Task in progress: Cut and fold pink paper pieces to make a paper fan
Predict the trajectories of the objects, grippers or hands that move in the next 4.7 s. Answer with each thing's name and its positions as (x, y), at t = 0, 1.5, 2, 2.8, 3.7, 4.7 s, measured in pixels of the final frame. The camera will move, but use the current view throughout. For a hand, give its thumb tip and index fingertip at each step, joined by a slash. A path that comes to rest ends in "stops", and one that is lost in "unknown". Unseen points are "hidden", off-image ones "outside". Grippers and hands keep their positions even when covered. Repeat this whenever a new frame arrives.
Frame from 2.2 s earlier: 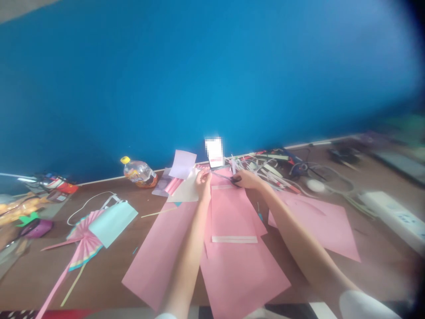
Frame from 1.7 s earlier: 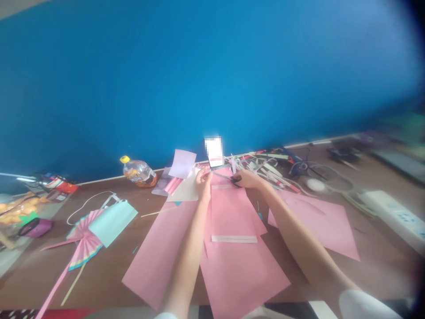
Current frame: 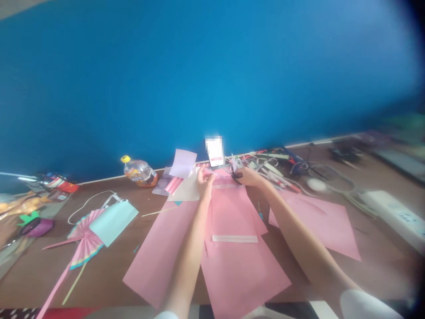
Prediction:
black-handled scissors: (236, 175) (233, 178) (234, 178) (234, 177) (234, 178) (243, 168)
right hand: (235, 179)/(242, 180) (235, 184)/(242, 184) (235, 183)/(242, 184) (236, 183)/(242, 183) (236, 183)/(243, 183) (243, 175)/(246, 170)

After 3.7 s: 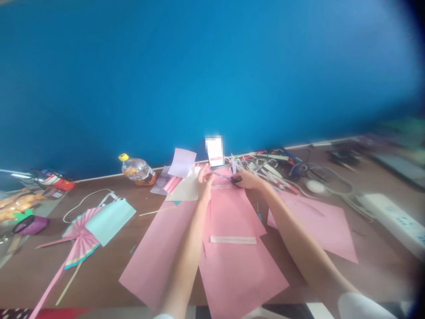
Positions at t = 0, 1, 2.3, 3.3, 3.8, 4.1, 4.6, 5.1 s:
black-handled scissors: (233, 178) (242, 169) (244, 167) (241, 168) hidden hidden hidden hidden
left hand: (215, 174)/(207, 164) (209, 171)/(206, 166) (209, 170)/(208, 169) (200, 165)/(204, 165) (197, 169)/(198, 170) (208, 172)/(208, 174) (220, 183)/(220, 184) (219, 185)/(221, 185)
right hand: (235, 183)/(242, 183) (242, 175)/(245, 171) (246, 171)/(248, 171) (242, 174)/(239, 174) (225, 188)/(224, 185) (224, 187)/(222, 186) (226, 181)/(224, 183) (227, 183)/(226, 186)

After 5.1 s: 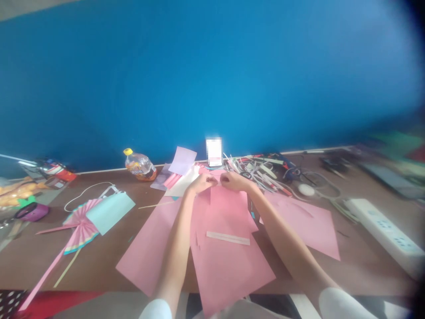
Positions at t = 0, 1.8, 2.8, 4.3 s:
pink paper sheet with taped edges: (227, 210) (222, 200) (223, 204) (219, 209)
left hand: (217, 183)/(218, 184) (207, 174)/(204, 179) (219, 176)/(217, 180) (219, 183)/(223, 181)
right hand: (224, 182)/(223, 185) (235, 173)/(231, 173) (222, 175)/(221, 176) (222, 177)/(224, 181)

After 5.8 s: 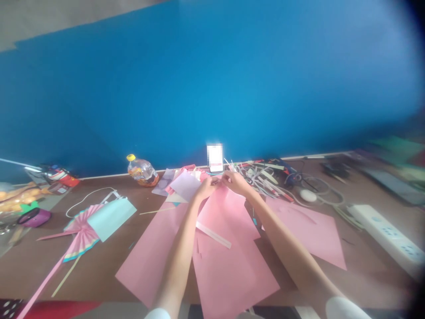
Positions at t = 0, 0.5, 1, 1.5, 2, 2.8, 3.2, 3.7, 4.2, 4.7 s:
pink paper sheet with taped edges: (220, 213) (222, 198) (222, 198) (228, 209) (226, 205) (223, 204) stops
white tape backing strip: hidden hidden hidden (230, 178) (224, 169) (251, 164) (253, 159) (253, 177) (237, 188) (230, 169)
left hand: (221, 183)/(221, 187) (207, 177)/(205, 182) (209, 176)/(206, 181) (218, 182)/(222, 182) (216, 179)/(216, 184) stops
right hand: (225, 179)/(224, 181) (264, 161)/(262, 161) (263, 159)/(259, 157) (217, 178)/(214, 177) (231, 164)/(231, 166) (262, 153)/(261, 154) (267, 150)/(264, 152) (248, 155)/(248, 159) (224, 172)/(226, 173) (227, 168)/(229, 170)

